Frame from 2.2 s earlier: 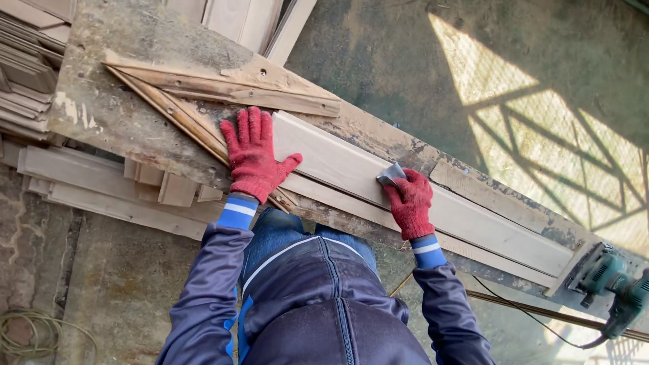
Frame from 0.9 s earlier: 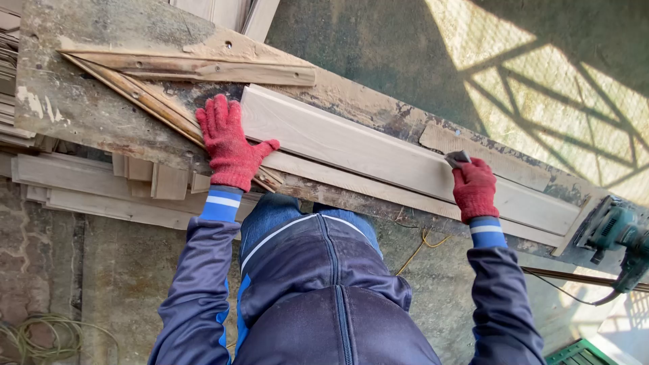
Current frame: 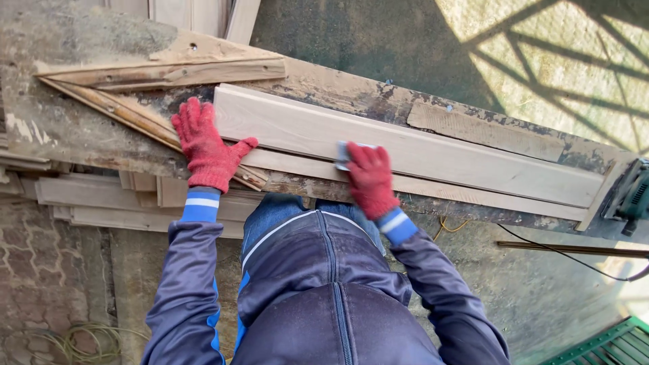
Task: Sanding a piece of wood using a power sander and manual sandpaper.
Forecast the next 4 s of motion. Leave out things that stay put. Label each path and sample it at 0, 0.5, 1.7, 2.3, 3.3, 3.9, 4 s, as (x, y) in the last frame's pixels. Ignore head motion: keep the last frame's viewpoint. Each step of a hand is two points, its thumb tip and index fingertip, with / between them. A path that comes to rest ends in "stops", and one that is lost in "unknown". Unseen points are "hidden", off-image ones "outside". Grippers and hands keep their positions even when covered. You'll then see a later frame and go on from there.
folded blue-gray sandpaper: (347, 155) (363, 159) (448, 176) (503, 176) (413, 126) (373, 117) (385, 120)
left hand: (256, 144)/(209, 103) (253, 138)/(201, 102) (345, 123)/(318, 104) (346, 123)/(317, 104) (349, 126)/(315, 107) stops
right hand: (343, 163)/(350, 166) (362, 175)/(362, 168) (439, 190)/(441, 184) (491, 189)/(493, 183) (408, 139)/(420, 138) (381, 127)/(384, 127) (391, 130)/(394, 130)

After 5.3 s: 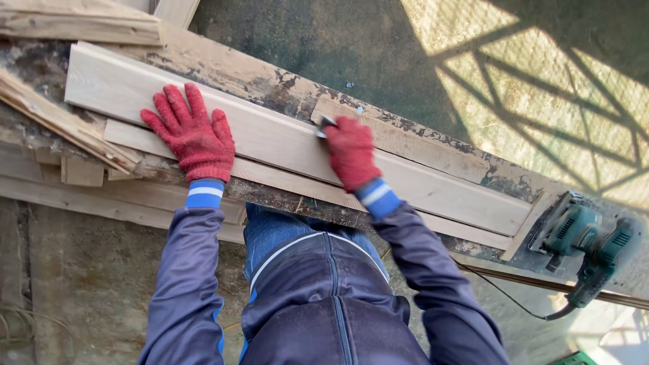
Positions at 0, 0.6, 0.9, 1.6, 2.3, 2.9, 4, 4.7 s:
folded blue-gray sandpaper: (326, 127) (319, 123) (440, 162) (450, 167) (332, 143) (368, 148) (412, 175) (493, 186)
left hand: (223, 109)/(189, 83) (220, 104)/(187, 80) (221, 103)/(189, 76) (213, 100)/(179, 73) (212, 96)/(178, 69) (212, 97)/(178, 70) (331, 101)/(299, 69) (329, 99)/(298, 69)
right hand: (332, 131)/(331, 136) (331, 129)/(331, 130) (443, 170)/(442, 163) (440, 176)/(446, 178) (322, 159)/(322, 142) (355, 168)/(357, 147) (410, 200)/(410, 178) (473, 195)/(481, 186)

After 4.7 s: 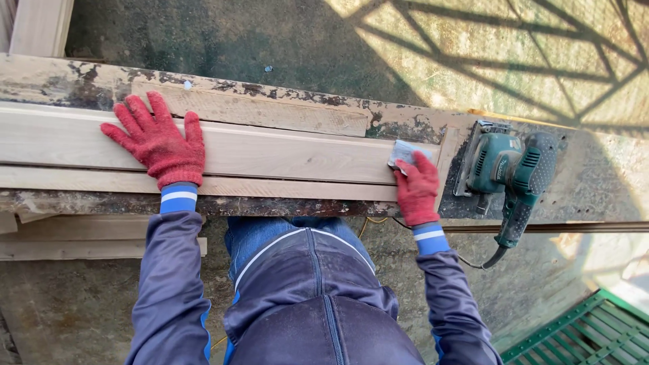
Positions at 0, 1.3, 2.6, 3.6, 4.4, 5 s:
folded blue-gray sandpaper: (409, 156) (309, 139) (369, 136) (445, 168) (447, 143) (446, 160)
left hand: (193, 114)/(150, 92) (193, 118)/(151, 98) (183, 111)/(138, 90) (185, 110)/(144, 88) (357, 151)/(347, 116) (349, 147)/(344, 115)
right hand: (392, 171)/(396, 160) (313, 140)/(306, 142) (374, 143)/(371, 135) (437, 169)/(442, 174) (439, 147)/(440, 146) (431, 168)/(434, 161)

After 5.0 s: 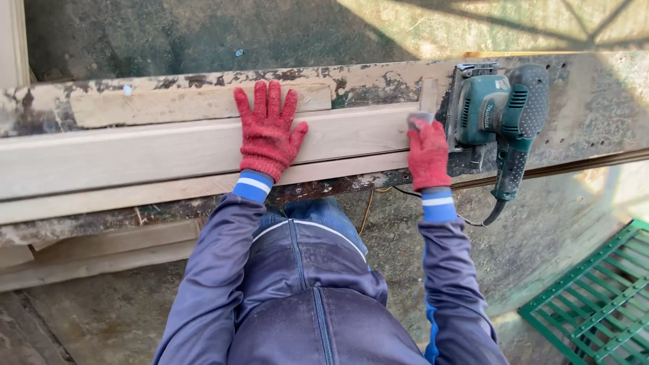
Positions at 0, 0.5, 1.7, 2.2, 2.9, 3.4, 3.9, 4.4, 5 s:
long pale wooden plank: (188, 151) (188, 151) (188, 151) (188, 151) (202, 139) (214, 137) (184, 153) (143, 152) (107, 157)
folded blue-gray sandpaper: (419, 122) (348, 166) (384, 162) (210, 185) (178, 169) (210, 171) (78, 163) (88, 143) (22, 158)
left hand: (307, 127)/(295, 93) (151, 167)/(108, 153) (137, 170)/(92, 154) (137, 174)/(110, 154) outside outside outside outside outside
right hand: (404, 133)/(407, 125) (352, 177)/(345, 168) (383, 166)/(378, 158) (213, 190)/(212, 190) (182, 181)/(185, 174) (214, 187)/(207, 176) (61, 197)/(48, 167) (50, 178)/(90, 142) outside/(19, 154)

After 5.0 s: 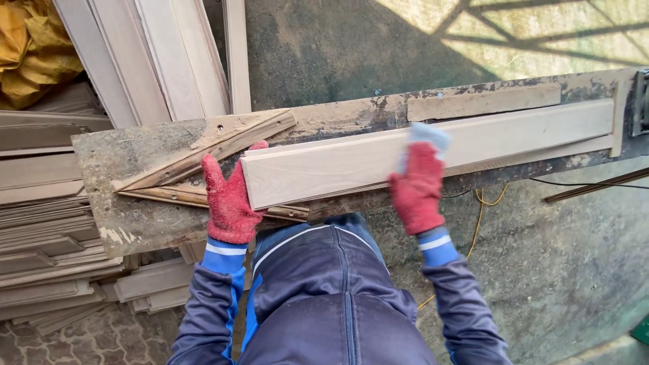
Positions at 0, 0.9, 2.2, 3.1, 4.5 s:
long pale wooden plank: (431, 148) (414, 140) (400, 162) (401, 166) (396, 162)
folded blue-gray sandpaper: (426, 142) (289, 140) (394, 154) (425, 141) (469, 128)
left hand: (206, 159)/(258, 144) (197, 155)/(253, 133) (349, 153)/(335, 135) stops
right hand: (380, 179)/(404, 144) (289, 190)/(285, 153) (388, 165)/(396, 144) (424, 155)/(432, 133) (459, 143)/(473, 122)

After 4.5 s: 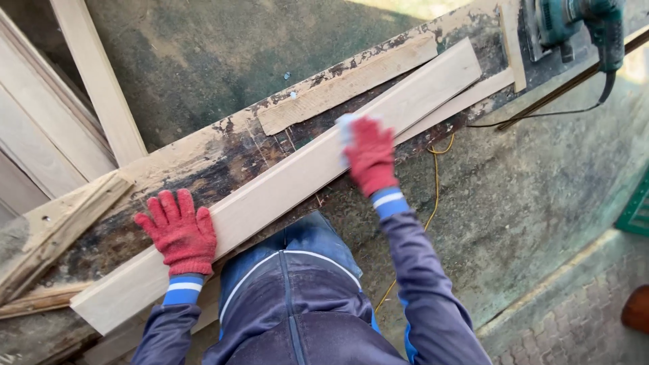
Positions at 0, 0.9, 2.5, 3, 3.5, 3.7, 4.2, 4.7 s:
long pale wooden plank: (292, 182) (306, 171) (299, 171) (295, 179) (282, 183) (268, 193) (253, 204) (274, 174)
folded blue-gray sandpaper: (350, 132) (436, 91) (443, 66) (424, 86) (358, 144) (278, 195) (313, 170) (356, 120)
left hand: (208, 212)/(185, 193) (309, 148)/(288, 127) (305, 147)/(286, 129) (301, 156)/(282, 135) (230, 192)/(195, 188) (227, 196)/(191, 191) (230, 201)/(198, 189) (228, 194)/(195, 180)
right hand: (344, 151)/(352, 124) (424, 120)/(420, 92) (427, 84)/(437, 59) (411, 107)/(417, 80) (364, 165)/(351, 144) (297, 210)/(275, 194) (318, 189)/(304, 171) (355, 138)/(352, 110)

